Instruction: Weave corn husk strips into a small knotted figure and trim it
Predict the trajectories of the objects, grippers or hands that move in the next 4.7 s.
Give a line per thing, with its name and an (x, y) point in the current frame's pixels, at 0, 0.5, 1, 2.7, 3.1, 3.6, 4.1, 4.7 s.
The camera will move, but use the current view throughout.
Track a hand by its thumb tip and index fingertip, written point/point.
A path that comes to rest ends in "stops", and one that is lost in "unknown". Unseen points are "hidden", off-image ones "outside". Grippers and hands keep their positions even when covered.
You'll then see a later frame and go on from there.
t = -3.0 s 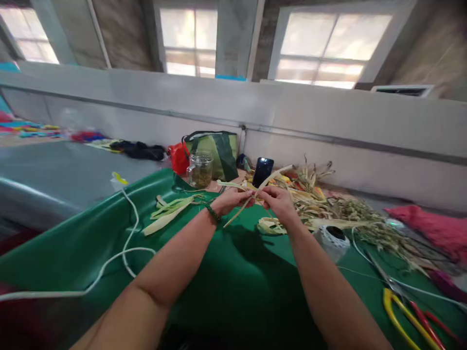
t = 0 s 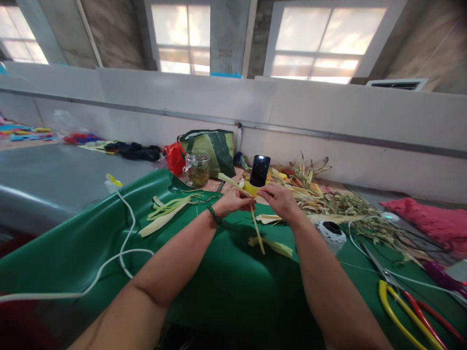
woven corn husk strip figure: (251, 197) (250, 194) (249, 188) (244, 196) (248, 194) (249, 187) (254, 189) (249, 188)
left hand: (260, 202)/(254, 203) (256, 188)/(255, 197) (255, 188)/(250, 192) unknown
right hand: (256, 192)/(256, 196) (272, 180)/(270, 185) (251, 198)/(255, 206) (244, 197)/(242, 199) (258, 188)/(255, 190) (253, 192)/(251, 194) (254, 192)/(251, 193) (254, 193)/(254, 196)

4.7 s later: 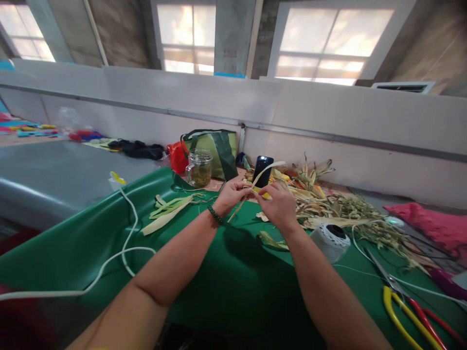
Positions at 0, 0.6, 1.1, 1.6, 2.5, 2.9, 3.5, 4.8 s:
woven corn husk strip figure: (252, 189) (255, 190) (259, 189) (256, 191) (257, 200) (253, 191) stops
left hand: (258, 192)/(255, 189) (259, 194)/(256, 191) (261, 193)/(260, 193) (256, 193)/(255, 191) (261, 208)/(258, 209) (259, 196)/(255, 196) (259, 195)/(253, 188) (253, 195)/(249, 189)
right hand: (257, 194)/(257, 197) (254, 190)/(255, 195) (262, 186)/(266, 196) (254, 197)/(254, 200) (261, 191)/(262, 195) (263, 189)/(266, 197) (264, 185)/(265, 189) (256, 197)/(252, 196)

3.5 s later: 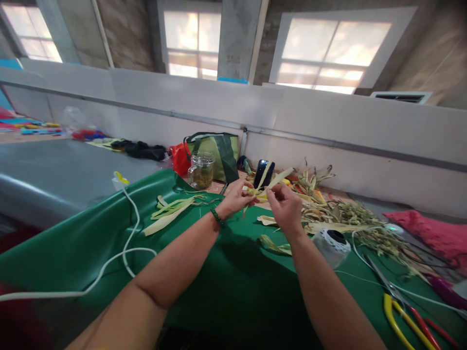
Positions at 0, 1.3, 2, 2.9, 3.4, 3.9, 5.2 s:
left hand: (260, 198)/(254, 191) (255, 198)/(250, 192) (256, 198)/(251, 192) (254, 199)/(252, 193) (256, 201)/(253, 192) (255, 203)/(255, 181) unknown
right hand: (266, 188)/(266, 193) (258, 200)/(254, 199) (260, 196)/(257, 198) (258, 198)/(255, 199) (259, 197)/(257, 200) (258, 197)/(254, 200) (265, 192)/(262, 195)

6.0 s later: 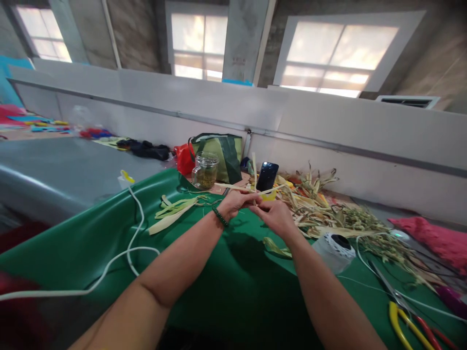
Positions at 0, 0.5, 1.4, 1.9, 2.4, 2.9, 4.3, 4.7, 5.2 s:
left hand: (264, 195)/(259, 196) (258, 189)/(255, 191) (257, 182)/(258, 195) (268, 207)/(262, 207) unknown
right hand: (253, 203)/(263, 216) (265, 209)/(275, 221) (273, 186)/(268, 197) (266, 191)/(269, 205) (256, 201)/(255, 202) (260, 201)/(260, 204) (276, 190)/(274, 197) (258, 201)/(257, 206) (261, 198)/(259, 200)

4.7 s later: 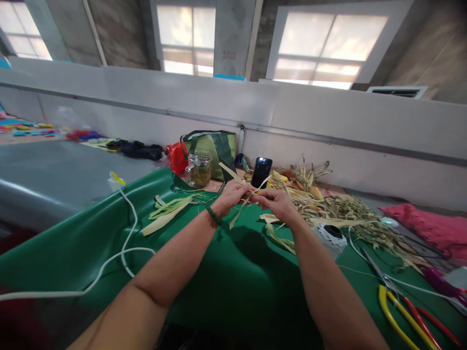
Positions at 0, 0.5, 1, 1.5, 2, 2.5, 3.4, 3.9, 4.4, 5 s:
left hand: (257, 185)/(257, 196) (258, 195)/(256, 198) (258, 199)/(256, 202) (251, 194)/(252, 199) (246, 191)/(247, 191) (245, 188)/(247, 187) (245, 188)/(247, 188) (244, 189)/(246, 189) (245, 188)/(248, 185) (261, 203)/(261, 194)

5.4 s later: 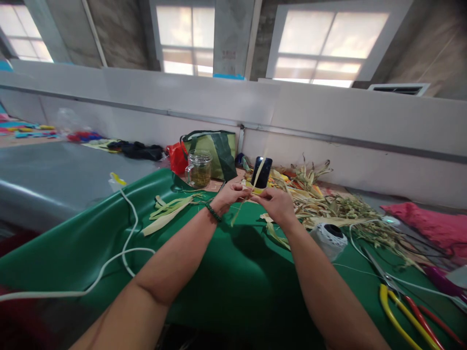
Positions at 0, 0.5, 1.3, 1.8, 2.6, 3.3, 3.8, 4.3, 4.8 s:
left hand: (258, 191)/(253, 193) (259, 198)/(254, 195) (251, 192)/(248, 193) (256, 209)/(253, 211) (255, 195)/(248, 192) (250, 197)/(245, 190) (254, 199)/(245, 193) (255, 202)/(253, 189) (253, 203)/(253, 173)
right hand: (252, 196)/(257, 199) (251, 192)/(253, 199) (255, 197)/(254, 201) (257, 195)/(258, 198) (259, 189)/(257, 190) (256, 196)/(257, 200) (258, 199)/(260, 205) (254, 193)/(256, 196) (253, 197)/(254, 201)

